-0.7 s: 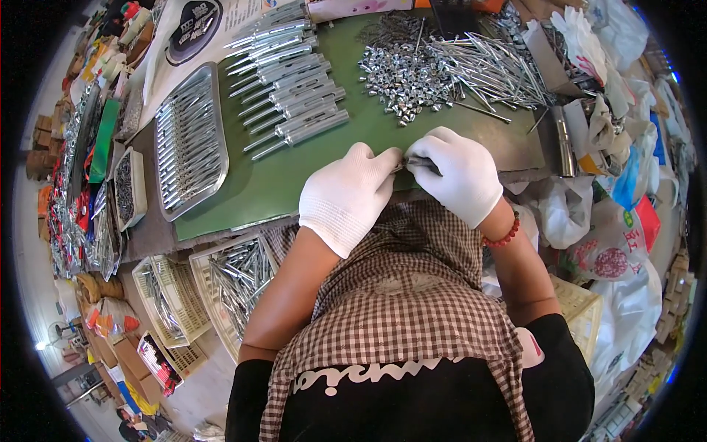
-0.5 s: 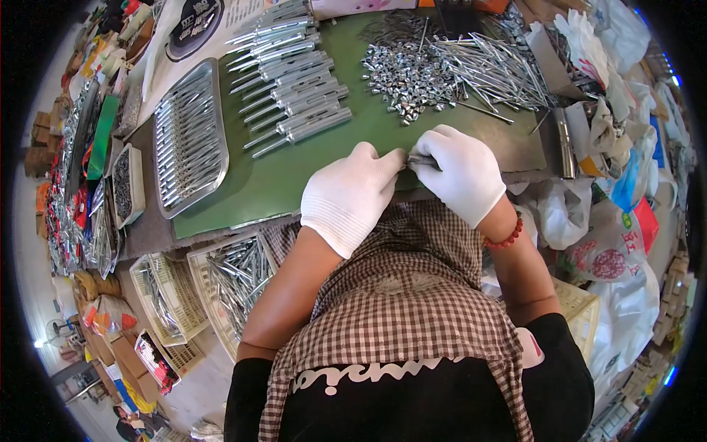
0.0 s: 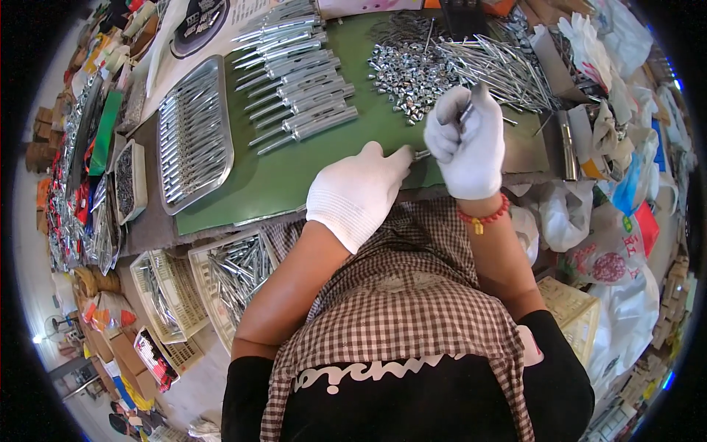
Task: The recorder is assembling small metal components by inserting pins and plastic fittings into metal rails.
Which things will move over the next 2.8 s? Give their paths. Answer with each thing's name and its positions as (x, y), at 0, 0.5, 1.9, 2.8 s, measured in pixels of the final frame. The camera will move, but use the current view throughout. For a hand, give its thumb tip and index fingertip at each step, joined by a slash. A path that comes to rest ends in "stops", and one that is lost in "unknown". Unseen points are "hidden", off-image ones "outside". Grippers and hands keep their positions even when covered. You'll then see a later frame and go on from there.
metal rail with pin: (387, 167) (371, 183) hidden hidden
metal rail with pin: (317, 127) (317, 127) (323, 144) (371, 174)
small dark metal tool: (468, 108) (463, 123) (441, 148) (457, 136)
left hand: (398, 172)/(401, 156) (409, 169)/(402, 164) (345, 147)/(343, 132) (377, 176)/(393, 159)
right hand: (478, 86)/(452, 118) (477, 104)/(444, 141) (435, 146)/(415, 138) (443, 136)/(445, 137)

